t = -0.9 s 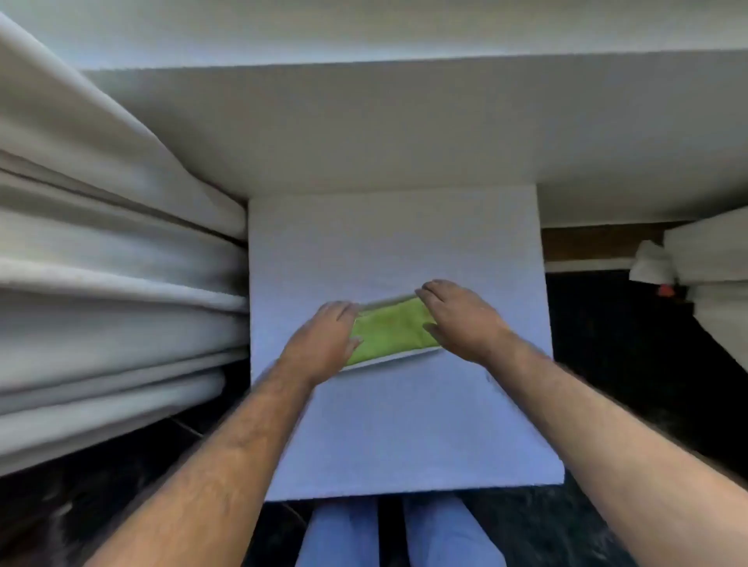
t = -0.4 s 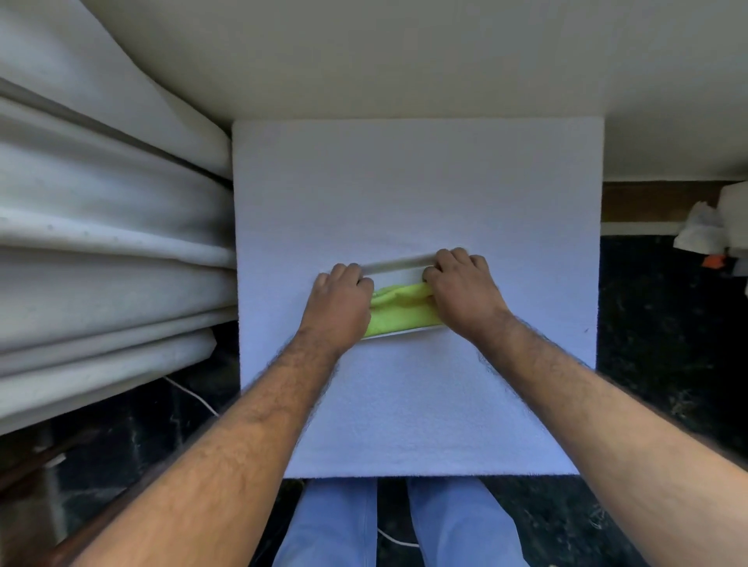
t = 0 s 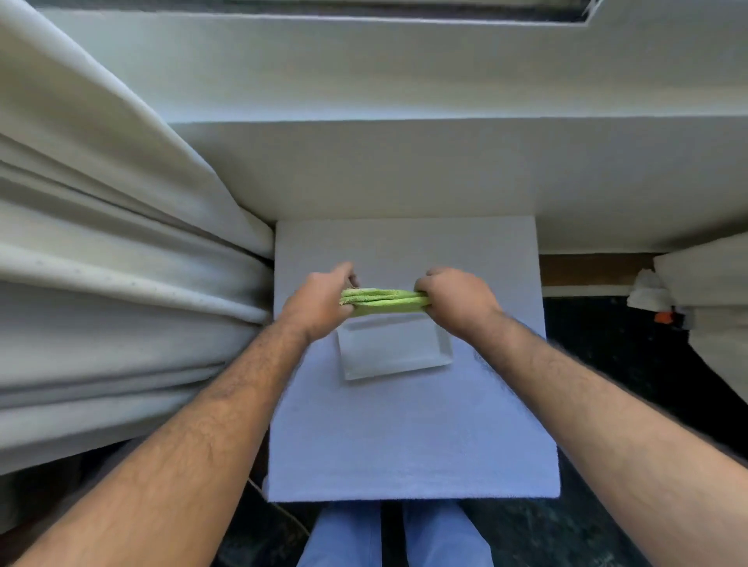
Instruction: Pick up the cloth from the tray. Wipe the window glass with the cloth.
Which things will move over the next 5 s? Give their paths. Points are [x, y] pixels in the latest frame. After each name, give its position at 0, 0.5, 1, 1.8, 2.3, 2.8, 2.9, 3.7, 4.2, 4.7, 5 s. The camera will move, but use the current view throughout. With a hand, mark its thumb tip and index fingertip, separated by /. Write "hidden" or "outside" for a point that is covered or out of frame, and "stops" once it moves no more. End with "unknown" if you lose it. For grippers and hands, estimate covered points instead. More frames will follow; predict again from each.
folded green cloth: [385, 300] outside hidden hidden hidden hidden hidden hidden hidden hidden hidden
left hand: [345, 309]/[356, 289] outside unknown
right hand: [430, 298]/[421, 295] outside unknown

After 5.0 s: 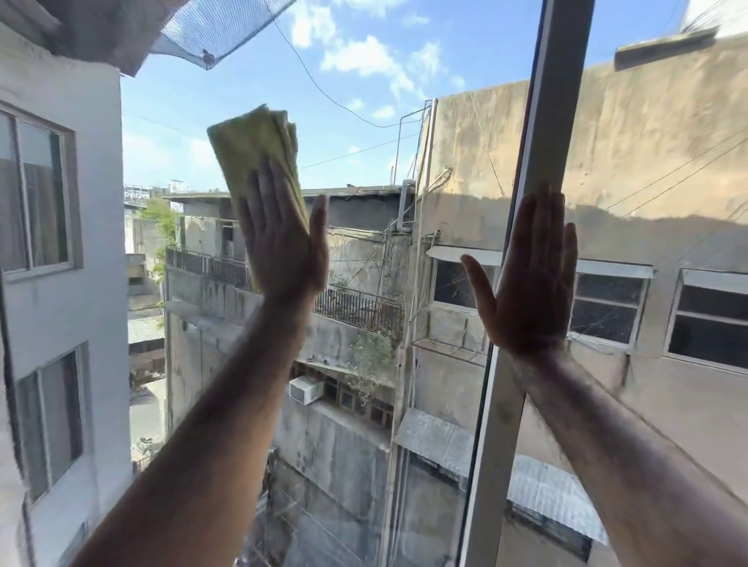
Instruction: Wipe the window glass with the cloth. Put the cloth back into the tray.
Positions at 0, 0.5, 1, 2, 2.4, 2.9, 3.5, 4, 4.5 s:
folded green cloth: [259, 181] [295, 244] [391, 322] [236, 162] [364, 257] [365, 280] [373, 242] [328, 400] outside
left hand: [323, 195]/[272, 162] [323, 308]/[307, 246] [413, 386]/[410, 327] [298, 182]/[244, 149] [420, 295]/[372, 244] [336, 240]/[358, 205] [323, 205]/[312, 182] [267, 376]/[280, 376] outside
right hand: [471, 249]/[542, 196] [471, 250]/[541, 195] [469, 251]/[541, 197] [474, 250]/[541, 197] [474, 250]/[543, 199] [475, 251]/[541, 199] [393, 284]/[426, 234] [385, 382]/[392, 381] outside

